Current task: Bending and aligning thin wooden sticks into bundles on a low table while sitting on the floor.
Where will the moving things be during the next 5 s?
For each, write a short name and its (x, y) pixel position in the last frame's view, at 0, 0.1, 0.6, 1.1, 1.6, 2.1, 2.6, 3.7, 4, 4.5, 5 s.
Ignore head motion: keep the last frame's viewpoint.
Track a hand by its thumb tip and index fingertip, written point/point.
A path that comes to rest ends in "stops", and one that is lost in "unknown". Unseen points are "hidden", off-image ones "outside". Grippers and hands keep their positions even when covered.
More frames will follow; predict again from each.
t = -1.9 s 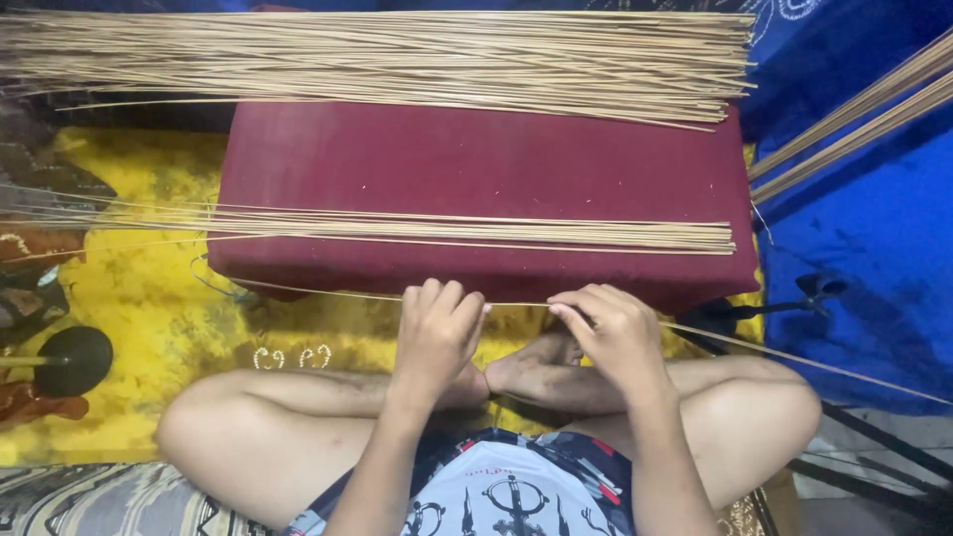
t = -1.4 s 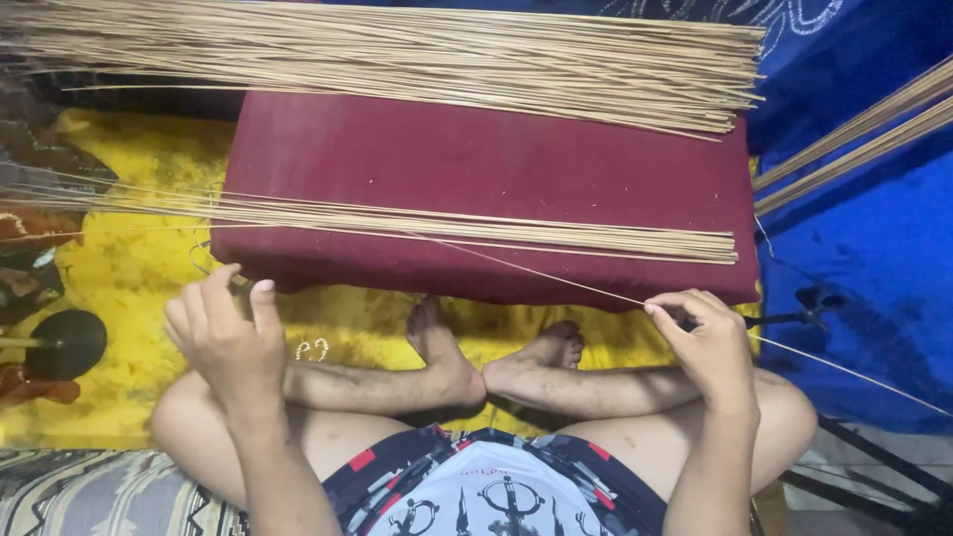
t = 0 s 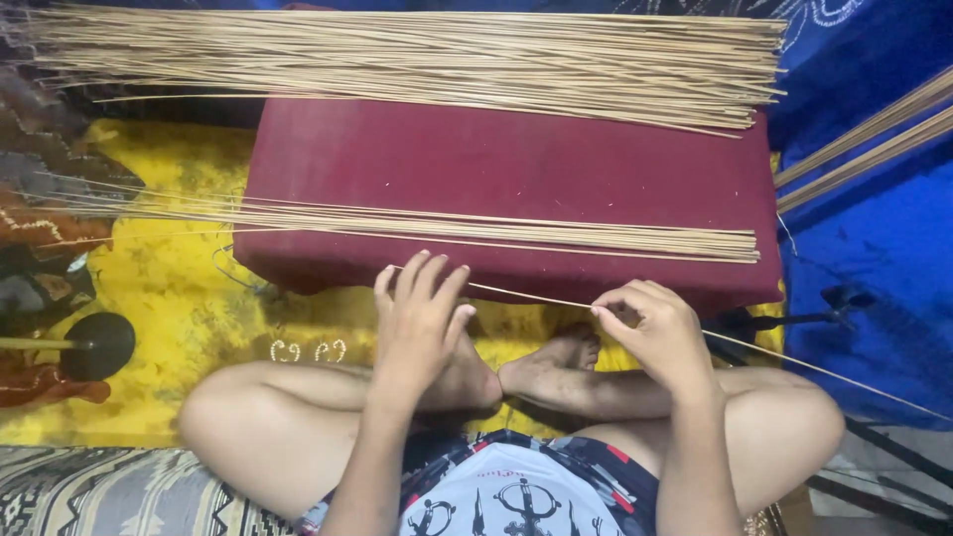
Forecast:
thin wooden stick: (685, 326) (687, 332) (690, 338) (650, 324) (611, 317) (564, 291) (469, 296) (347, 306) (351, 296) (369, 293) (396, 233)
left hand: (470, 309)/(466, 270) (481, 311)/(481, 309) (416, 300)/(414, 302) (462, 302)/(464, 301) (454, 303)/(445, 307) (446, 280)/(434, 287) (463, 300)/(455, 298) (521, 298)/(510, 308) (542, 292)/(535, 305) (490, 285)/(506, 302) (371, 276)/(386, 282)
right hand: (597, 310)/(598, 309) (590, 316)/(591, 314) (571, 312)/(570, 312) (554, 309)/(554, 310) (550, 308)/(557, 312) (570, 296)/(568, 296) (561, 300)/(566, 297) (600, 315)/(604, 318) (605, 319)/(609, 322) (628, 309)/(631, 315) (705, 316)/(709, 305)

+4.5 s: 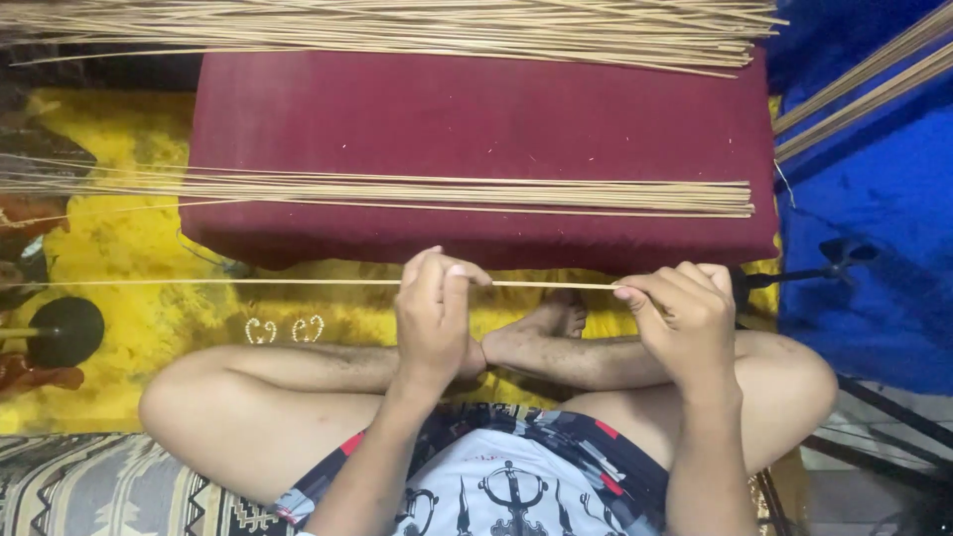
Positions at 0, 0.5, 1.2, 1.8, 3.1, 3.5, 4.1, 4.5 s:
thin wooden stick: (328, 281) (364, 211) (397, 203) (444, 138) (594, 279) (592, 247) (583, 248) (549, 262)
left hand: (460, 266)/(480, 284) (330, 262)/(349, 268) (418, 297)/(425, 310) (371, 309)/(372, 321) (425, 245)/(423, 245) (227, 256)/(264, 274) (493, 281)/(465, 222) (526, 253)/(527, 250)
right hand: (615, 285)/(619, 291) (701, 288)/(705, 276) (720, 283)/(721, 276) (788, 274)/(780, 262) (550, 292)/(550, 267) (628, 247)/(630, 251) (625, 251)/(623, 256) (613, 262)/(604, 268)

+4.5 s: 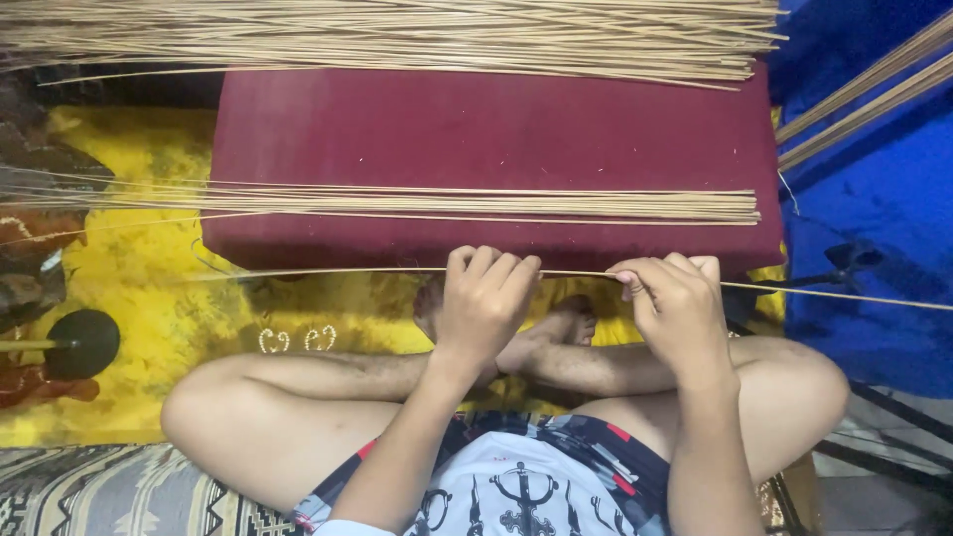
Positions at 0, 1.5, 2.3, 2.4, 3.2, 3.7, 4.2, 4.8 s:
thin wooden stick: (558, 272) (604, 245) (591, 255) (591, 254) (500, 275) (443, 281) (359, 275) (433, 289)
left hand: (535, 263)/(537, 260) (345, 258)/(353, 267) (444, 257)/(409, 188) (480, 291)/(433, 195) (483, 275)/(482, 271) (501, 285)/(498, 279) (469, 275)/(458, 273) (476, 288)/(471, 287)
right hand: (621, 272)/(612, 278) (659, 248)/(654, 258) (605, 257)/(606, 251) (602, 258)/(602, 253) (571, 274)/(571, 271) (582, 287)/(580, 283) (599, 284)/(594, 280) (587, 286)/(582, 282)

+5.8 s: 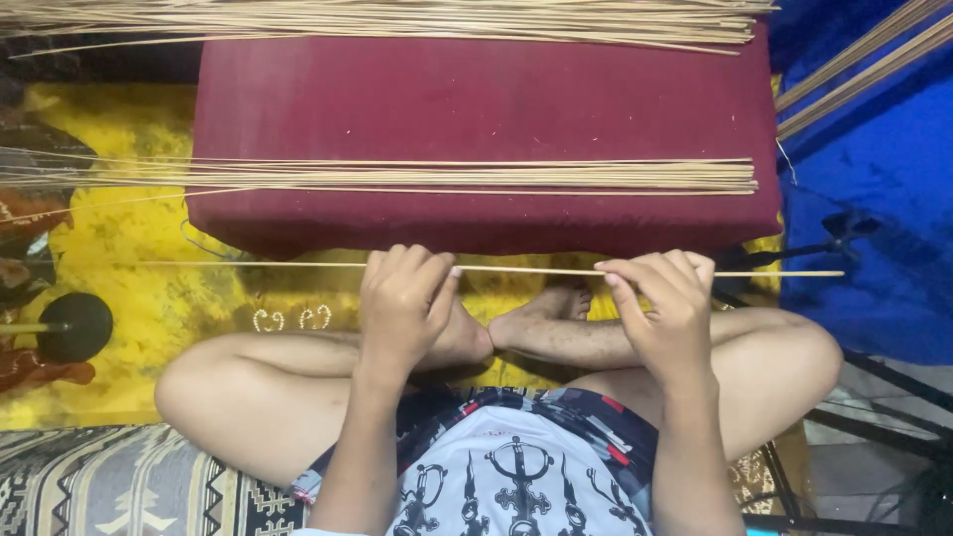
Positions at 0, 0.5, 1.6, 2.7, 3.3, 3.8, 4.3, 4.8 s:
thin wooden stick: (439, 266) (355, 265) (329, 278) (348, 163) (350, 263) (388, 278) (366, 277) (355, 278)
left hand: (460, 269)/(457, 264) (414, 263)/(415, 262) (513, 278)/(507, 283) (434, 272)/(450, 242) (435, 263)/(437, 261) (446, 271)/(443, 275) (441, 271)/(438, 278) (436, 271)/(431, 275)
right hand: (609, 273)/(600, 270) (624, 274)/(616, 260) (615, 282)/(610, 283) (711, 264)/(709, 257) (690, 278)/(688, 270) (585, 281)/(590, 273) (580, 264)/(579, 271) (632, 252)/(618, 271)

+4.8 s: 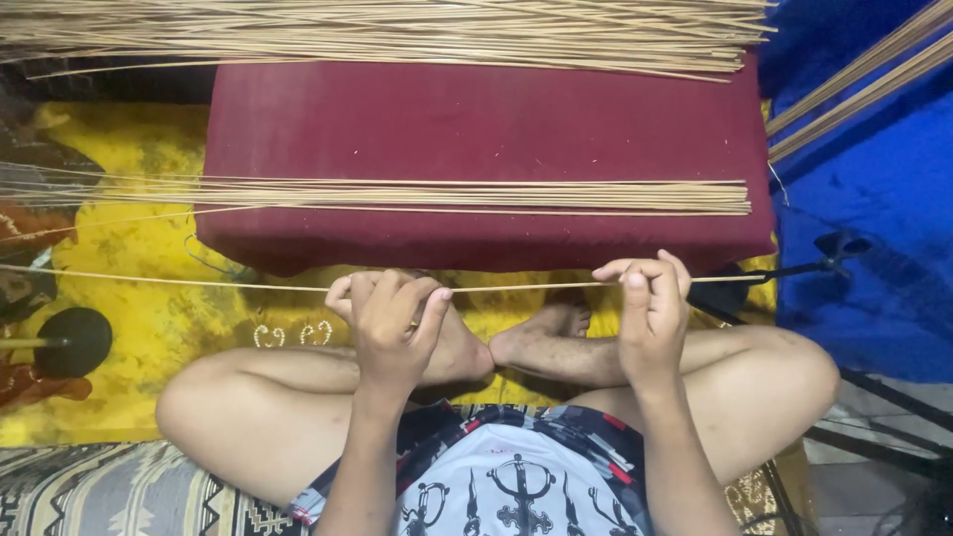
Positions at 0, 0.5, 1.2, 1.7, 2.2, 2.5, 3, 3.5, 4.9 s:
thin wooden stick: (365, 290) (358, 293) (378, 293) (395, 286) (369, 285) (348, 290) (318, 292) (335, 290) (311, 283)
left hand: (444, 284)/(439, 288) (445, 288)/(438, 291) (452, 288)/(447, 293) (427, 278)/(424, 283) (472, 280)/(463, 285) (490, 284)/(479, 282) (482, 280)/(483, 285) (449, 282)/(450, 286) (450, 279)/(453, 283)
right hand: (633, 266)/(619, 285) (562, 281)/(565, 286) (634, 273)/(614, 288) (634, 269)/(638, 277) (602, 280)/(608, 288) (597, 277)/(599, 284) (609, 281)/(620, 263) (650, 286)/(662, 259) (606, 269)/(607, 277)

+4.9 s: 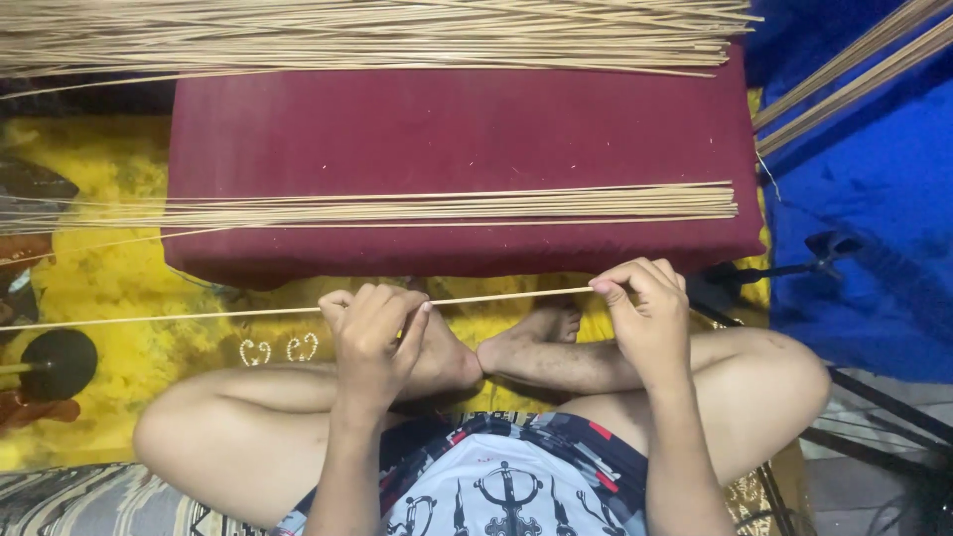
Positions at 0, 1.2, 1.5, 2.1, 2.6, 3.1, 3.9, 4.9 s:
thin wooden stick: (283, 311) (289, 276) (298, 265) (312, 254) (306, 259) (301, 270) (301, 298) (329, 285)
left hand: (428, 300)/(431, 304) (425, 268)/(426, 267) (471, 269)/(466, 258) (570, 265)/(570, 256) (559, 252)/(560, 261) (537, 262)/(532, 262) (546, 268)/(547, 285) (409, 276)/(404, 277)
right hand: (591, 281)/(594, 288) (625, 251)/(610, 258) (595, 268)/(599, 243) (614, 267)/(633, 242) (605, 274)/(624, 261) (615, 271)/(634, 256) (593, 277)/(595, 280) (610, 266)/(608, 262)

